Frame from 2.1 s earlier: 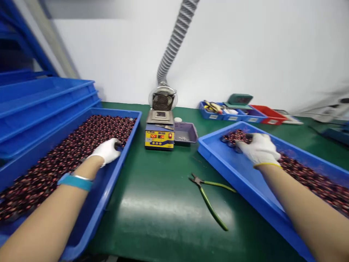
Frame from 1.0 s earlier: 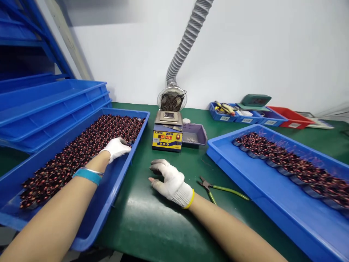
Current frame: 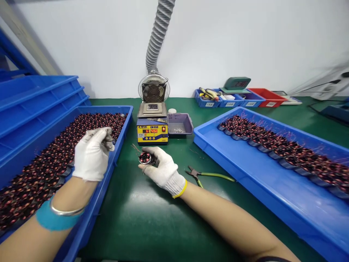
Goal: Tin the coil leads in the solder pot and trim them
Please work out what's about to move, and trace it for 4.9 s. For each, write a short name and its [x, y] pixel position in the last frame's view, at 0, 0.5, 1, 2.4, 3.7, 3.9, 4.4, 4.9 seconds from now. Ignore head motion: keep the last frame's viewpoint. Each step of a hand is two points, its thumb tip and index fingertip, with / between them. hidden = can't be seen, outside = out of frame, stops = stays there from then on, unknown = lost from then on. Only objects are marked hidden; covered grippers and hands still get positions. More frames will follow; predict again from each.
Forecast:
copper-wound coil with wire leads: [145, 158] [148, 155] [139, 168] [143, 166] [144, 163] [147, 159] [159, 97] [148, 94]
left hand: [113, 129]/[112, 130] [127, 137]/[128, 138] [131, 136]/[129, 139] [135, 164]/[139, 158] [129, 145]/[125, 150] [118, 129]/[120, 133] [145, 156]/[142, 159] [145, 157]/[142, 161]
right hand: [139, 165]/[141, 148] [140, 162]/[143, 146] [136, 176]/[135, 158] [139, 174]/[139, 157] [140, 171]/[141, 154] [141, 166]/[143, 149] [155, 96]/[161, 100] [145, 94]/[154, 89]

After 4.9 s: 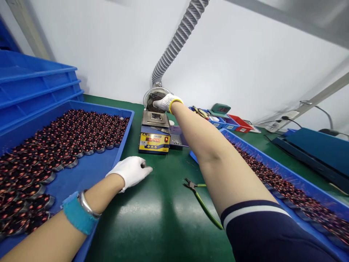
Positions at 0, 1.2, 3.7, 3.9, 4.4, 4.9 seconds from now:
copper-wound coil with wire leads: [156, 104] hidden [198, 124] [226, 143] hidden hidden
left hand: [151, 167]/[145, 170] [152, 168]/[145, 171] [153, 173]/[146, 175] [152, 173]/[145, 176] [140, 146]/[133, 140] [41, 240]/[36, 209]

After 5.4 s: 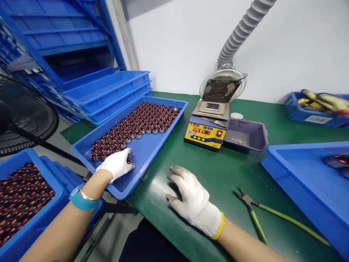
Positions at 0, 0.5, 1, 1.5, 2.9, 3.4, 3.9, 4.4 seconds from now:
copper-wound coil with wire leads: [129, 159] [189, 162] [195, 156] [194, 163] hidden [210, 96] [214, 94] [219, 93]
left hand: [132, 165]/[129, 150] [204, 166]/[189, 135] [204, 158]/[202, 146] [195, 149]/[200, 144] [203, 177]/[195, 160] [200, 181]/[196, 164] stops
right hand: [172, 193]/[169, 178] [187, 171]/[194, 157] [192, 167]/[195, 150] [186, 169]/[190, 155] unknown

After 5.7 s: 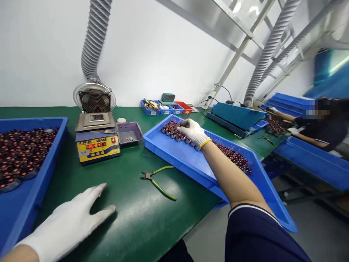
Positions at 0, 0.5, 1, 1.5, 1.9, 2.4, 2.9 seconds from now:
copper-wound coil with wire leads: hidden hidden outside outside [94, 181] [111, 170] [107, 179]
left hand: [109, 204]/[103, 185] [60, 194]/[48, 172] outside outside [111, 174]/[96, 187] [106, 163]/[110, 159] [103, 163]/[115, 161]

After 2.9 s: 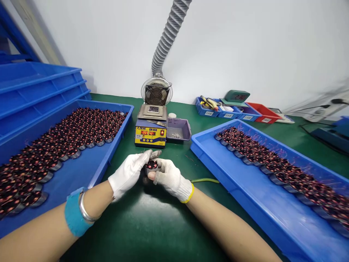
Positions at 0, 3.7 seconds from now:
copper-wound coil with wire leads: [152, 166] [161, 94]
left hand: [152, 151]/[161, 152] [159, 168]/[155, 165]
right hand: [147, 176]/[148, 170] [159, 89]/[161, 99]

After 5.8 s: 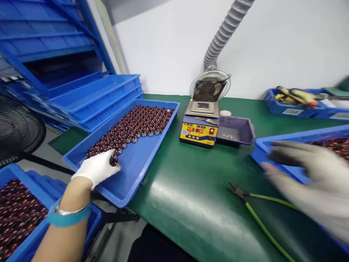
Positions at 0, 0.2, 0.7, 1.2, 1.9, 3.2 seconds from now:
copper-wound coil with wire leads: [114, 161] [118, 165] [129, 153] [200, 153] [194, 162] [196, 161]
left hand: [120, 165]/[117, 153] [125, 170]/[124, 149] [138, 155]/[133, 151] [209, 160]/[195, 144] [171, 122]/[166, 126] [187, 140]/[182, 131]
right hand: [254, 155]/[255, 146] [183, 173]/[178, 163] [177, 185]/[173, 173] [192, 162]/[196, 148] [190, 168]/[190, 154] [189, 166]/[192, 153]

